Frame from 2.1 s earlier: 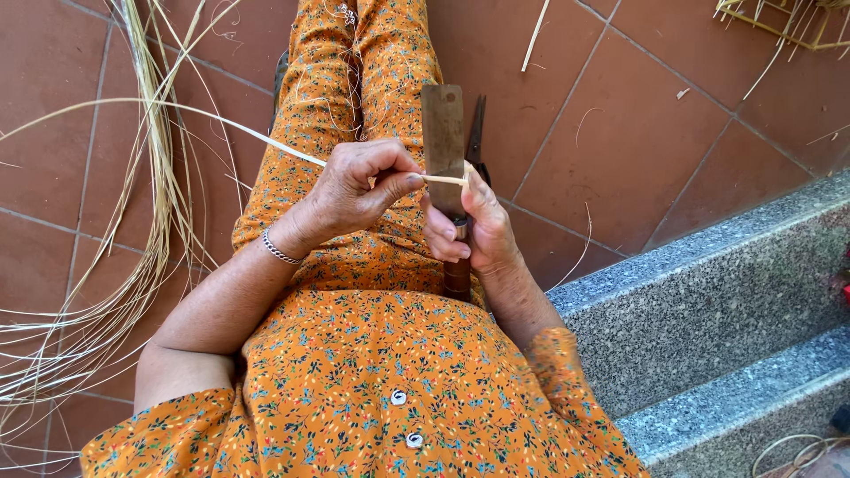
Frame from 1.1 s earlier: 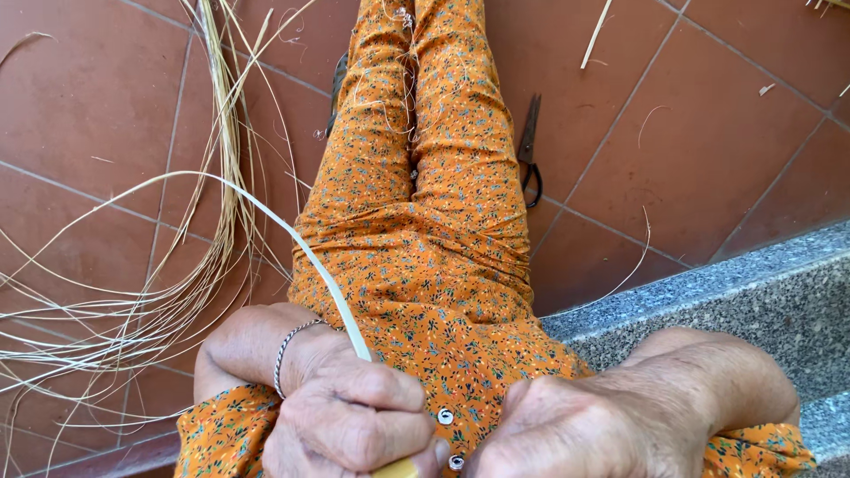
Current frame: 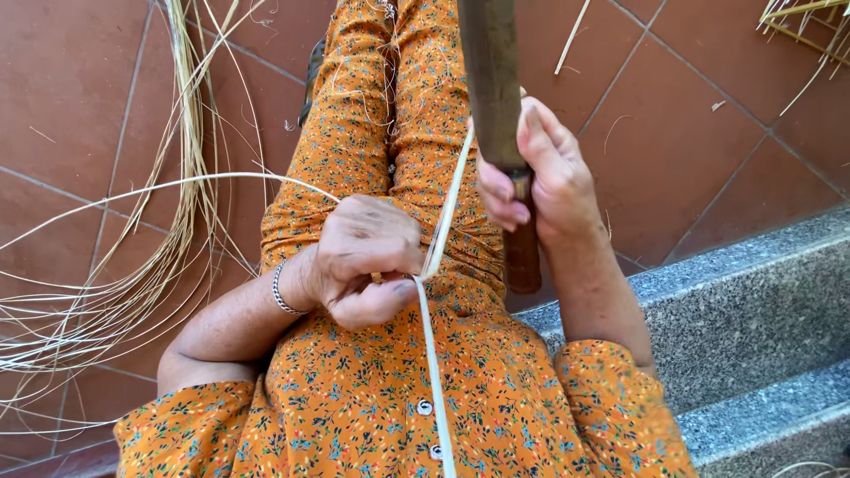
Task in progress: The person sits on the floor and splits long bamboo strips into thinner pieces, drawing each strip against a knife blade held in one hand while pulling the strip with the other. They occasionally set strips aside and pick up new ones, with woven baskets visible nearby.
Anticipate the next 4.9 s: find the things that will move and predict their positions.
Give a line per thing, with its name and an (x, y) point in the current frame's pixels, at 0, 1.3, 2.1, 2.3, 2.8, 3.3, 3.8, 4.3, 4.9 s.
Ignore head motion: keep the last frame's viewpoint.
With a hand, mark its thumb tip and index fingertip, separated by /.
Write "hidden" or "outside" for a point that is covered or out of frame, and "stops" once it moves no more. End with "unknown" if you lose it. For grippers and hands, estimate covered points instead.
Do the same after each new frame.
wooden-handled cleaver knife: (502, 133) (476, 139) (495, 102) (506, 93) (532, 89) (456, 148) (435, 270) (476, 207) (526, 131)
long bamboo strip: (332, 199) (397, 187) (411, 153) (391, 143) (382, 113) (432, 132) (422, 308) (223, 307) (392, 244)
left hand: (411, 283)/(405, 276) (394, 190)/(391, 188) (404, 150)/(401, 147) (382, 139)/(388, 142) (382, 102)/(384, 104) (427, 132)/(412, 128) (394, 308)/(394, 296) (315, 455)/(322, 416) (378, 251)/(379, 233)
right hand: (538, 112)/(498, 122) (505, 110)/(449, 122) (509, 39)/(457, 52) (523, 23)/(473, 34) (565, 44)/(497, 27) (482, 122)/(429, 124) (487, 271)/(467, 285) outside (569, 124)/(494, 138)

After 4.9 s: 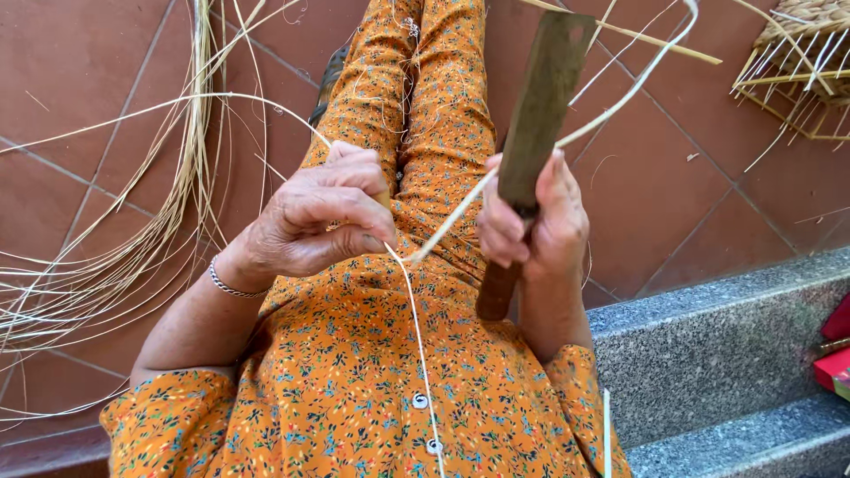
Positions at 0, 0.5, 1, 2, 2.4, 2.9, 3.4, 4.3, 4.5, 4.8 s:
wooden-handled cleaver knife: (527, 166) (514, 145) (556, 134) (474, 151) (494, 125) (515, 112) (532, 111) (450, 180) (408, 299) (462, 268)
long bamboo strip: (396, 255) (409, 215) (391, 180) (409, 154) (398, 129) (385, 106) (373, 80) (430, 174) (402, 323) (453, 456)
left hand: (384, 259)/(387, 243) (379, 193)/(375, 193) (383, 181)/(381, 180) (404, 148)/(404, 143) (401, 121)/(399, 117) (394, 93)/(393, 91) (381, 74)/(379, 74) (411, 180)/(402, 172) (376, 320)/(377, 303) outside/(346, 438)
right hand: (566, 165)/(498, 169) (552, 122)/(494, 128) (588, 106)/(535, 83) (501, 120)/(458, 118) (516, 72)/(472, 72) (533, 42)/(487, 43) (563, 61)/(504, 43) (482, 179)/(434, 190) (453, 308)/(438, 304) (451, 465)/(377, 450)

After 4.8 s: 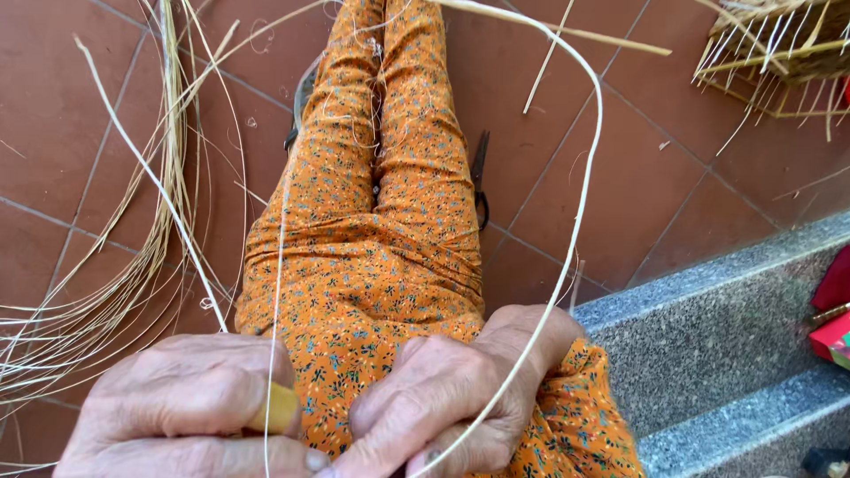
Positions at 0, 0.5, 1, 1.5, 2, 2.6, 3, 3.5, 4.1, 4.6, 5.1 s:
wooden-handled cleaver knife: (431, 277) (519, 212) (504, 136) (499, 120) (526, 115) (448, 167) (427, 150) (434, 144) (464, 118) (506, 120) (510, 132)
long bamboo strip: (425, 465) (385, 286) (372, 213) (385, 191) (359, 162) (388, 133) (404, 131) (414, 124) (411, 113) (399, 113) (374, 96)
left hand: outside/(313, 457) (336, 271)/(322, 262) (349, 220)/(339, 212) (360, 194)/(343, 187) (343, 168)/(336, 164) (374, 136)/(364, 136) (398, 134)/(380, 140) (404, 132)/(385, 141) (405, 113)/(387, 127) (405, 108)/(382, 117) (386, 85)/(367, 100)
right hand: (427, 474)/(352, 466) (549, 234)/(475, 225) (543, 121)/(489, 109) (528, 96)/(487, 86) (555, 77)/(517, 65) (473, 151)/(418, 137) (450, 130)/(412, 133) (459, 126)/(426, 134) (488, 79)/(460, 99) (524, 57)/(483, 63) (534, 49)/(491, 52)

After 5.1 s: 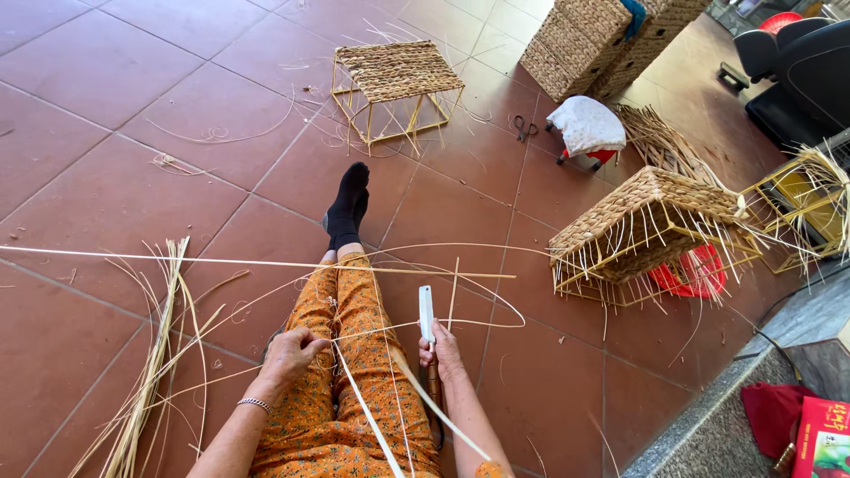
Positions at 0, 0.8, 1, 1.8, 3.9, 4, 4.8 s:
wooden-handled cleaver knife: (429, 348) (394, 357) (376, 360) (375, 407) (386, 442) (417, 435) (398, 351)
long bamboo strip: (335, 340) (348, 336) (356, 342) (373, 341) hidden (319, 306) (255, 405)
left hand: (343, 331)/(330, 342) (352, 329)/(351, 333) (355, 337)/(352, 342) (353, 357)/(349, 326) unknown
right hand: (429, 298)/(406, 304) (399, 315)/(364, 319) (381, 328)/(357, 346) (364, 364)/(349, 373) (335, 398)/(318, 405) (379, 387)/(361, 388) (399, 306)/(363, 320)

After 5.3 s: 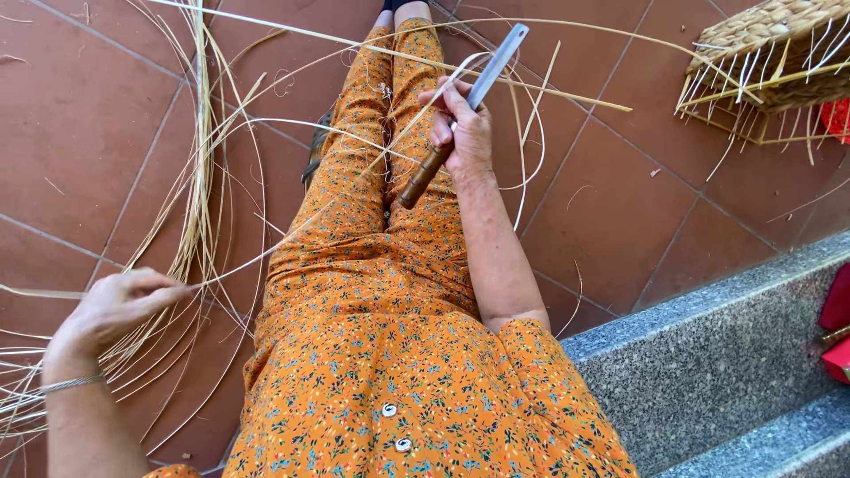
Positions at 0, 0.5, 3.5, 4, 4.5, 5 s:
wooden-handled cleaver knife: (462, 117) (454, 152) (626, 210) (506, 159) (389, 216) (427, 195)
long bamboo strip: (325, 210) (449, 111) (517, 204) (415, 138) (415, 157) (347, 200)
left hand: (186, 289)/(186, 281) (424, 149)/(421, 134) (401, 77)/(382, 76) (351, 188)/(358, 184) (343, 205)/(343, 201) (254, 252)/(263, 241)
right hand: (446, 63)/(437, 58) (425, 130)/(421, 130) (607, 188)/(617, 182) (522, 131)/(496, 110) (381, 201)/(375, 182) (426, 179)/(430, 166)

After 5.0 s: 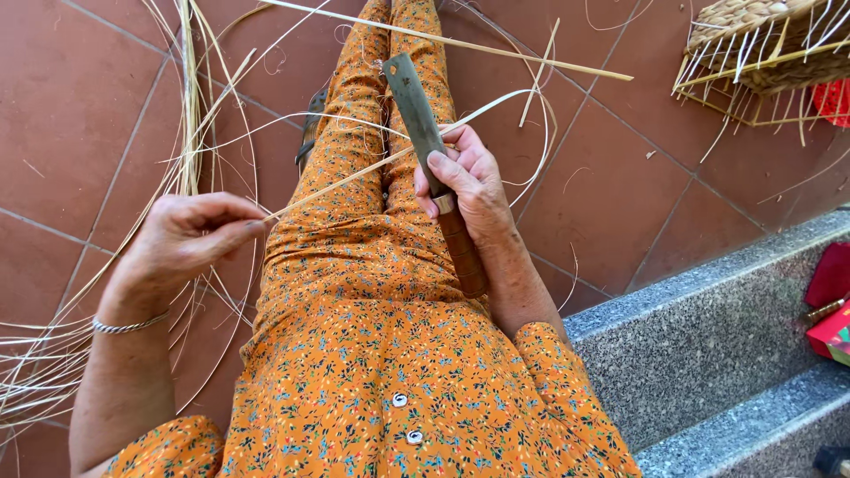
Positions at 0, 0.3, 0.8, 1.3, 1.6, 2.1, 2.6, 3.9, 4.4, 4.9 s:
wooden-handled cleaver knife: (434, 173) (457, 161) (491, 150) (516, 142) (459, 144) (390, 168) (434, 138) (551, 67) (441, 97) (410, 116)
long bamboo strip: (352, 178) (338, 179) (312, 181) (299, 172) (304, 176) (342, 154) (324, 153) (69, 257) (137, 453) (69, 108)
thin split-off bamboo strip: (348, 119) (348, 119) (348, 119) (348, 119) (348, 119) (348, 119) (348, 119) (348, 119) (348, 119) (161, 144)
left hand: (256, 232)/(264, 221) (194, 247)/(204, 236) (130, 238)/(142, 235) (102, 257)/(95, 254) (150, 196)/(128, 152) (324, 177)/(327, 168) (209, 210)/(220, 203) (32, 153)/(55, 169) outside (56, 104)/(69, 104)
right hand: (434, 155)/(437, 142) (458, 145)/(460, 131) (495, 133)/(497, 119) (522, 120)/(527, 109) (463, 128)/(469, 118) (391, 151)/(394, 142) (435, 121)/(442, 109) (557, 27)/(557, 20) (409, 78)/(415, 44) (381, 133)/(382, 82)

